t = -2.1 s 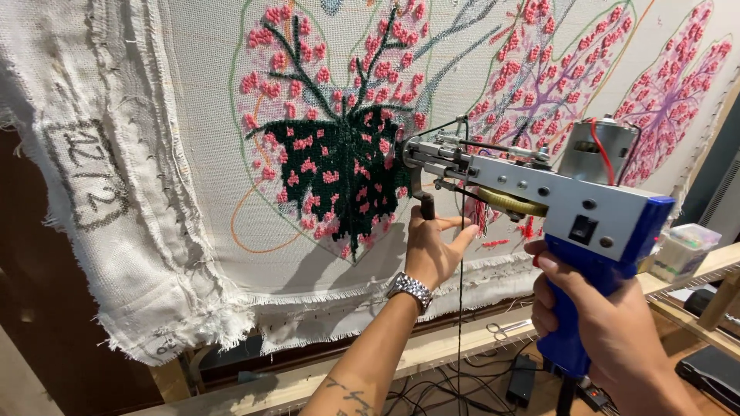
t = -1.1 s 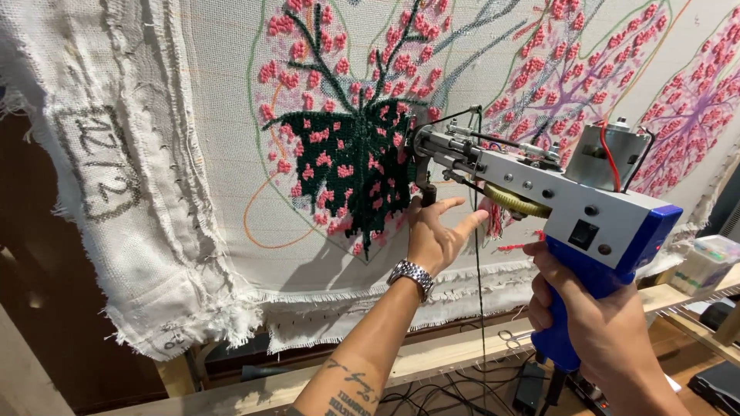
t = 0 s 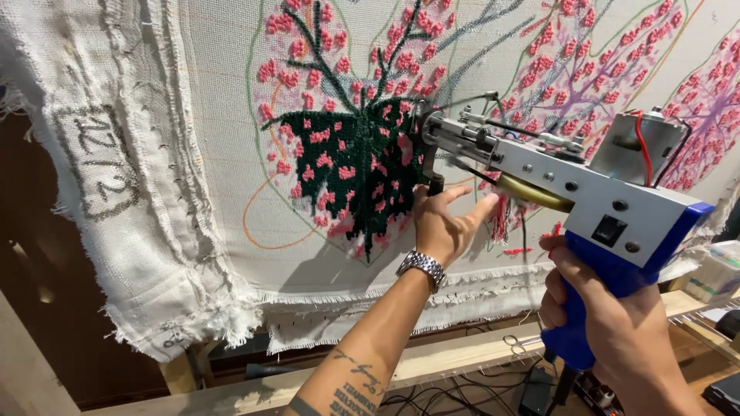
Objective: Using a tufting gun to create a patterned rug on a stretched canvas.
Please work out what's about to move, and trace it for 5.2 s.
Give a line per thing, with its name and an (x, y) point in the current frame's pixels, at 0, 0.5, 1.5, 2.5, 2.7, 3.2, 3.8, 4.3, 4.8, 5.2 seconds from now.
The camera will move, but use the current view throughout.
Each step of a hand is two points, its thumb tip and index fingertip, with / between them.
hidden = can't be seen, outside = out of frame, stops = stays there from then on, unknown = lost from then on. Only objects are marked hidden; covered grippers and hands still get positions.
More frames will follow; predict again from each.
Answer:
blue and silver tufting gun: (582, 194) (666, 238) (634, 233) (579, 205) (601, 217) (674, 246) (660, 238) (612, 207) (575, 206) (588, 206)
dark green yarn strand: (526, 260) (509, 297) (517, 292) (485, 193) (500, 221) (528, 296) (531, 296) (509, 288) (520, 276) (507, 252)
left hand: (494, 203)/(466, 193) (521, 208)/(509, 206) (524, 237)/(504, 234) (503, 213)/(481, 211) (509, 210)/(493, 205) (527, 216)/(512, 214) (539, 230)/(516, 223) (526, 215)/(506, 213) (505, 212)/(484, 203) (506, 203)/(481, 198)
right hand: (561, 257)/(546, 246) (634, 308)/(606, 285) (617, 304)/(597, 285) (556, 269)/(545, 259) (576, 284)/(560, 267) (640, 318)/(609, 299) (638, 311)/(615, 294) (591, 277)/(573, 270) (556, 271)/(545, 263) (566, 272)/(551, 257)

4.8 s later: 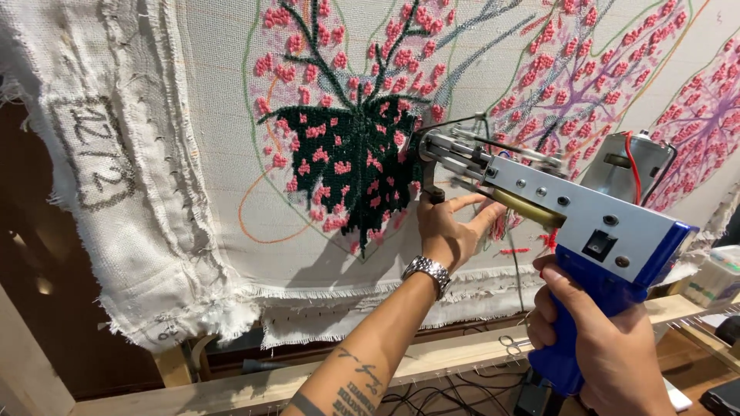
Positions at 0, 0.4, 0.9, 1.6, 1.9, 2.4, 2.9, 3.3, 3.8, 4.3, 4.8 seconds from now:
blue and silver tufting gun: (573, 208) (587, 208) (652, 238) (671, 240) (649, 232) (626, 220) (577, 205) (584, 202) (611, 226) (666, 248) (662, 251)
dark green yarn strand: (517, 277) (504, 253) (554, 292) (533, 295) (540, 294) (536, 293) (535, 273) (512, 185) (536, 249) (571, 296) (544, 301)
left hand: (503, 212)/(482, 203) (504, 204)/(480, 198) (535, 210)/(510, 203) (535, 223)/(522, 214) (543, 232)/(518, 218) (541, 230)/(509, 218) (515, 224)/(483, 213) (514, 220)/(479, 207) (510, 201)/(475, 193) (491, 199)/(475, 197) (522, 217)/(484, 215)
right hand: (551, 274)/(541, 266) (561, 275)/(548, 259) (625, 311)/(603, 288) (646, 320)/(619, 292) (630, 309)/(607, 289) (606, 290)/(587, 277) (555, 271)/(548, 263) (556, 267)/(548, 260) (581, 291)/(564, 273) (633, 315)/(604, 294) (646, 314)/(607, 292)

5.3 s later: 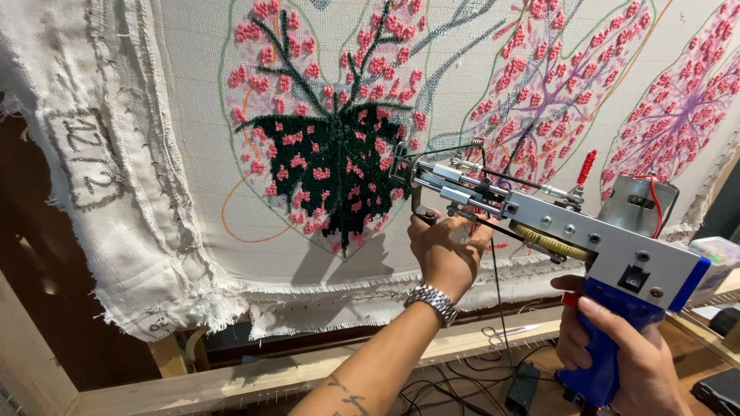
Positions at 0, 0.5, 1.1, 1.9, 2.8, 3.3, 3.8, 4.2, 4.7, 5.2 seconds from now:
blue and silver tufting gun: (604, 245) (583, 264) (573, 265) (551, 223) (463, 164) (481, 212) (497, 226) (498, 201) (640, 271) (648, 237)
dark green yarn strand: (498, 295) (470, 297) (451, 303) (448, 308) (418, 284) (361, 295) (358, 291) (353, 305) (413, 319) (456, 300)
left hand: (486, 229)/(464, 226) (427, 271)/(417, 255) (418, 270)/(433, 267) (428, 261)/(439, 259) (346, 236)/(358, 233) (350, 241)/(362, 240) (353, 244)/(364, 245) (357, 238)/(367, 237) (424, 256)/(433, 247) (421, 248)/(416, 226)
right hand: (587, 302)/(556, 289) (595, 316)/(551, 305) (587, 290)/(570, 295) (450, 340)/(453, 362) outside (546, 159)/(532, 171) (477, 97)/(466, 93) (529, 264)/(486, 257) (620, 320)/(599, 325) (627, 300)/(612, 297)

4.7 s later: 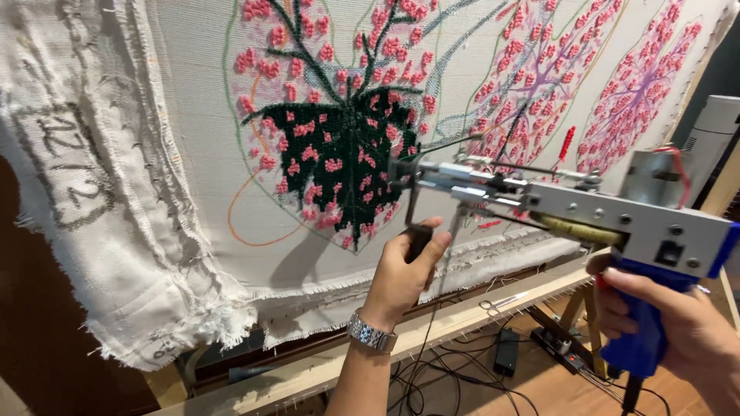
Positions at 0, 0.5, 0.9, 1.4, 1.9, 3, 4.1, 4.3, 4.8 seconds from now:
blue and silver tufting gun: (636, 226) (644, 195) (628, 181) (610, 172) (559, 165) (590, 165) (616, 180) (609, 178) (552, 163)
dark green yarn strand: (437, 300) (477, 276) (459, 270) (464, 270) (446, 261) (452, 233) (465, 236) (464, 230) (442, 286)
left hand: (443, 237)/(445, 228) (437, 230)/(427, 210) (430, 229)/(421, 202) (422, 229)/(414, 197) (402, 221)/(392, 199) (467, 221)/(443, 200) (483, 231)/(463, 221) (482, 229)/(461, 219) (467, 218)/(442, 204)
right hand: (613, 273)/(592, 281) (623, 254)/(607, 254) (608, 240)/(590, 239) (593, 230)/(580, 229) (550, 223)/(541, 223) (579, 226)/(561, 219) (606, 245)/(582, 238) (603, 242)/(579, 234) (554, 225)/(540, 218)

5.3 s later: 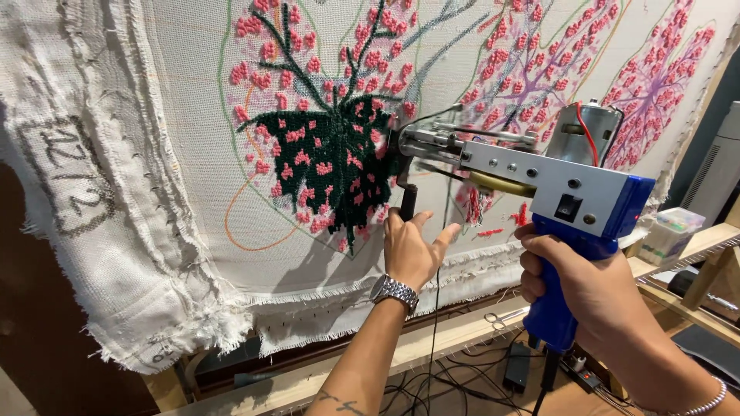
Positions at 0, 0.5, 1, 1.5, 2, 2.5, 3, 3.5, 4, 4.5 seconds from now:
blue and silver tufting gun: (542, 179) (556, 171) (638, 187) (604, 191) (592, 185) (538, 177) (543, 174) (549, 169) (624, 221) (606, 215)
dark green yarn strand: (437, 295) (431, 304) (475, 223) (465, 234) (460, 232) (430, 289) (452, 263) (434, 207) (464, 225) (460, 242)
left hand: (456, 228)/(425, 212) (463, 217)/(431, 203) (483, 226)/(470, 229) (469, 247)/(460, 241) (472, 242)/(459, 236) (465, 221)/(442, 213) (465, 213)/(440, 203) (461, 207)/(438, 198) (468, 226)/(464, 229) (465, 252)/(455, 247)
right hand: (530, 240)/(522, 236) (541, 233)/(533, 230) (621, 259)/(590, 249) (596, 260)/(577, 251) (586, 250)/(565, 246) (534, 234)/(525, 229) (540, 230)/(534, 228) (545, 225)/(535, 221) (607, 286)/(577, 264) (602, 280)/(579, 261)

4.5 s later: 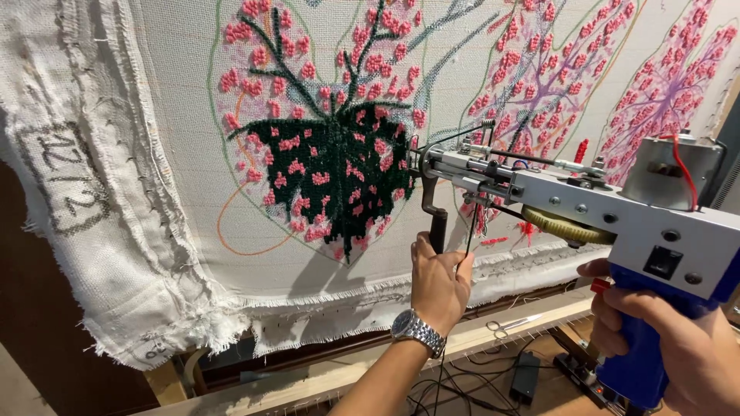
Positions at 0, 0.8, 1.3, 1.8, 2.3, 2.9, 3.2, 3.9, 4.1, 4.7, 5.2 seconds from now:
blue and silver tufting gun: (623, 225) (563, 194) (552, 186) (559, 184) (656, 233) (630, 233) (610, 235) (580, 230) (568, 231) (524, 232) (513, 227)
dark green yarn strand: (467, 248) (446, 297) (438, 277) (444, 222) (491, 259) (484, 301) (468, 309) (464, 300) (464, 300) (453, 299) (432, 300)
left hand: (472, 259)/(462, 253) (476, 242)/(451, 233) (476, 230)/(442, 219) (468, 220)/(446, 211) (487, 231)/(484, 227) (498, 257)/(477, 241) (483, 249)/(468, 244) (484, 256)/(465, 244) (481, 258)/(461, 243) (429, 243)/(401, 223) (410, 244)/(374, 210)
right hand: (616, 295)/(593, 273) (557, 260)/(542, 246) (544, 247)/(535, 242) (547, 244)/(531, 237) (632, 304)/(596, 282) (618, 306)/(588, 282) (600, 304)/(577, 279) (574, 297)/(556, 273) (561, 294)/(549, 270) (515, 290)/(517, 269) (503, 286)/(495, 275)

